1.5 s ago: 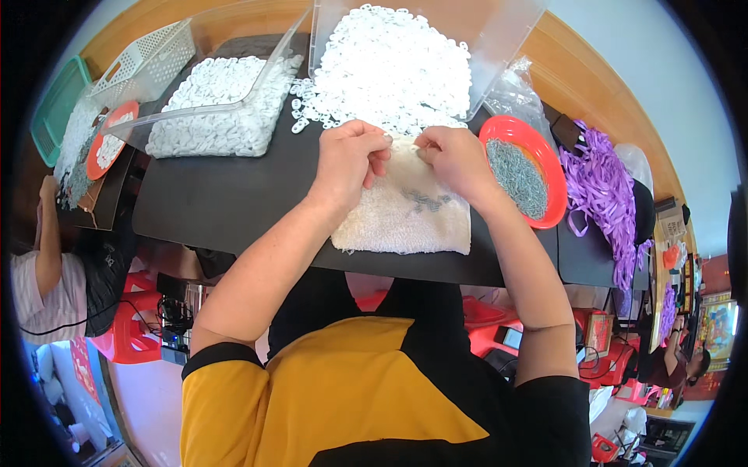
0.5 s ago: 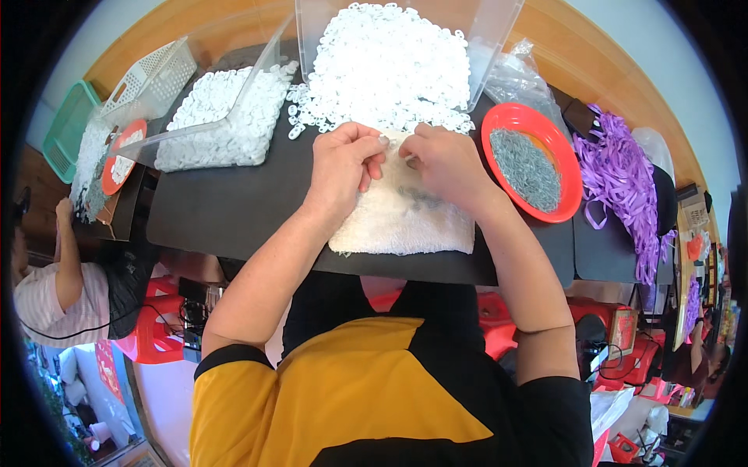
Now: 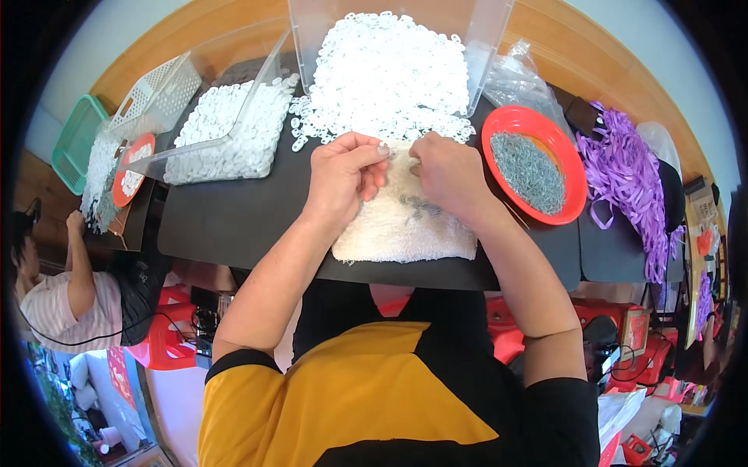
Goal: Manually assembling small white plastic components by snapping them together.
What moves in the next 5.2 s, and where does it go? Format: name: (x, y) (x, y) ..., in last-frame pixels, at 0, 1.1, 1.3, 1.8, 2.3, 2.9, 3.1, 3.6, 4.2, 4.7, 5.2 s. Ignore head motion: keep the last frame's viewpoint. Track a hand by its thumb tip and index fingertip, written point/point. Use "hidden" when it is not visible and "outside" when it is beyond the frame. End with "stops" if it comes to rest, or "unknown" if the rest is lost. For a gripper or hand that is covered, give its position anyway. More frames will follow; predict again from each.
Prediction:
small white plastic piece: hidden (401, 148) (398, 149) (403, 158) (403, 164) (398, 171) (398, 174) (403, 173) (397, 169) (397, 154) (397, 153)
left hand: (382, 149)/(382, 151) (385, 149)/(386, 153) (387, 150)/(389, 155) (410, 168)/(403, 149) (414, 179)/(406, 156) (416, 189)/(406, 175) (414, 186)/(399, 175) (415, 183)/(397, 171) (407, 179)/(393, 168) (391, 154)/(389, 157) (392, 159)/(393, 162)
right hand: (416, 170)/(416, 161) (409, 144)/(408, 148) (406, 147)/(405, 150) (409, 147)/(411, 159) (411, 158)/(412, 166) (406, 169)/(411, 178) (406, 170)/(411, 178) (411, 162)/(412, 170) (401, 160)/(404, 169) (405, 150)/(406, 156) (404, 152)/(404, 147)

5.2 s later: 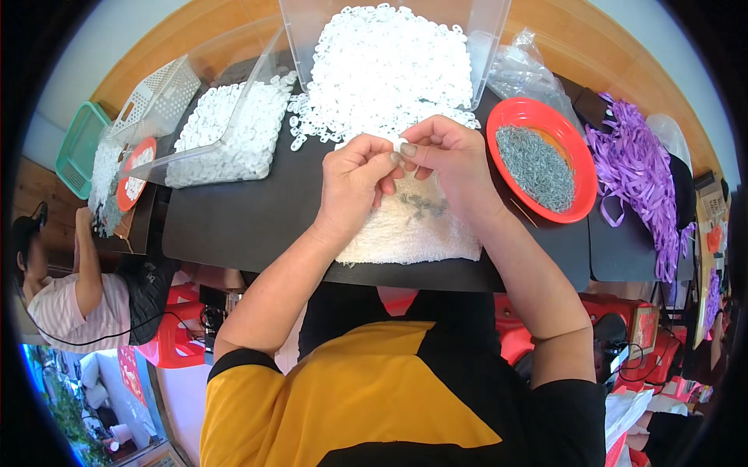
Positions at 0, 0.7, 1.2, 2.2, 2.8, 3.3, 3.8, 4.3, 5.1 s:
small white plastic piece: (399, 149) (395, 156) (393, 160) (403, 161) (415, 153) (406, 153) (403, 162) (409, 159) (412, 166)
left hand: (393, 156)/(395, 159) (380, 166)/(383, 172) (382, 166)/(386, 174) (408, 172)/(393, 157) (422, 188)/(403, 181) (411, 173)/(397, 140) (414, 176)/(398, 147) (412, 173)/(403, 153) (407, 173)/(402, 158)
right hand: (406, 148)/(406, 143) (415, 130)/(412, 143) (394, 152)/(403, 163) (402, 144)/(406, 166) (409, 139)/(416, 163) (410, 133)/(416, 160) (408, 145)/(412, 170) (411, 135)/(414, 159) (410, 141)/(418, 167)

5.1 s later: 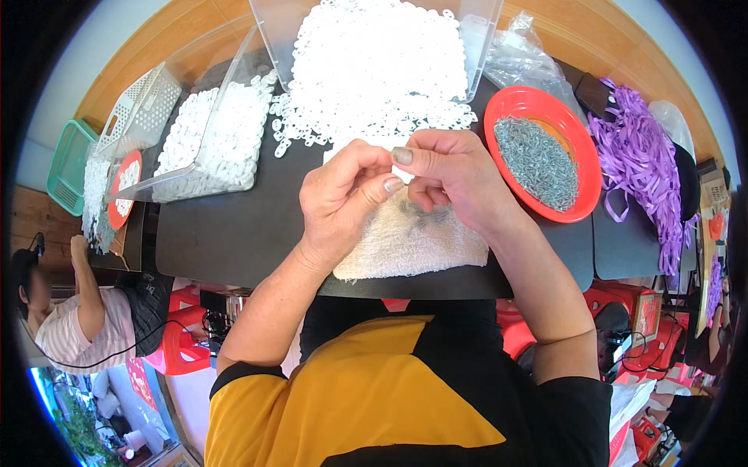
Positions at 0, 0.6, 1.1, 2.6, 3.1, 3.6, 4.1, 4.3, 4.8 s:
small white plastic piece: (402, 174) (395, 174) (401, 171) (396, 176) (393, 179) (395, 180) (400, 175) (399, 176) (351, 161)
left hand: (398, 181)/(391, 164) (405, 188)/(387, 171) (405, 186)/(393, 163) (403, 189)/(390, 169) (405, 189)/(390, 173) (405, 187)/(388, 175) (406, 186)/(391, 165) (406, 187)/(391, 168) (370, 175)/(341, 157)

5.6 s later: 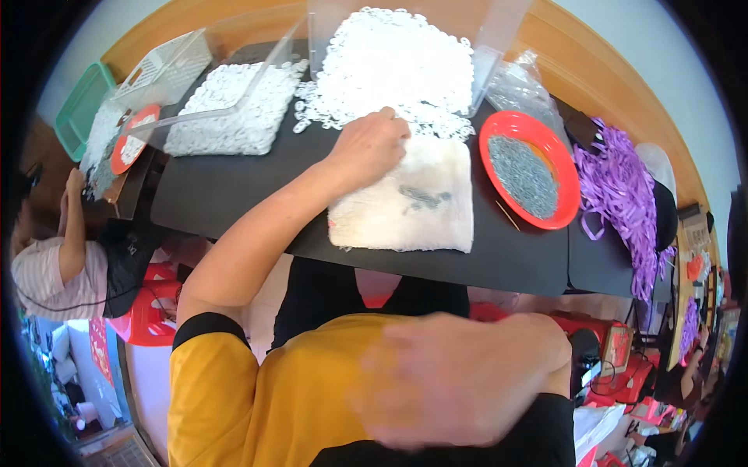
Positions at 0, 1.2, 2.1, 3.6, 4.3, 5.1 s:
small metal wire clip: hidden hidden (410, 164) (391, 169) (406, 150) (404, 145)
left hand: (400, 144)/(402, 137) (389, 170)/(389, 160) (407, 162)/(404, 163) (383, 165)/(379, 158) (405, 153)/(402, 151) (399, 142)/(401, 149)
right hand: (412, 433)/(395, 436) (424, 178)/(421, 174) (420, 173)/(419, 167) (420, 169)/(423, 168) (413, 150)/(415, 143) (414, 146)/(413, 142)

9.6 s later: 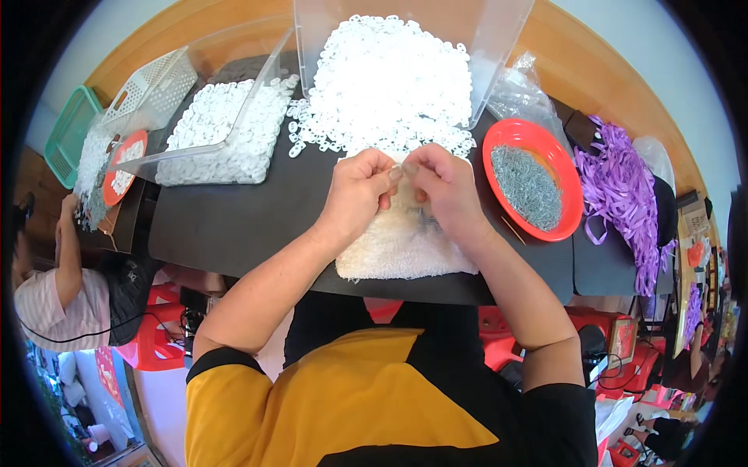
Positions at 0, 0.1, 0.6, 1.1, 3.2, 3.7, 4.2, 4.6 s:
small white plastic piece: hidden hidden hidden (441, 157) (424, 150) (429, 147) (424, 149) (423, 155)
small metal wire clip: (401, 169) (400, 167) (402, 160) (400, 159) (410, 159) (418, 154) (415, 157) (412, 158)
left hand: (399, 171)/(398, 178) (398, 168)/(397, 175) (397, 161)/(394, 168) (395, 162)/(392, 168) (403, 160)/(401, 165) (412, 155)/(409, 161) (408, 157)/(407, 163) (405, 158)/(405, 164)
right hand: (411, 168)/(411, 170) (420, 161)/(421, 163) (425, 126)/(431, 121) (448, 159)/(449, 155) (435, 145)/(428, 155) (441, 143)/(432, 149) (437, 145)/(430, 150) (436, 152)/(431, 150)

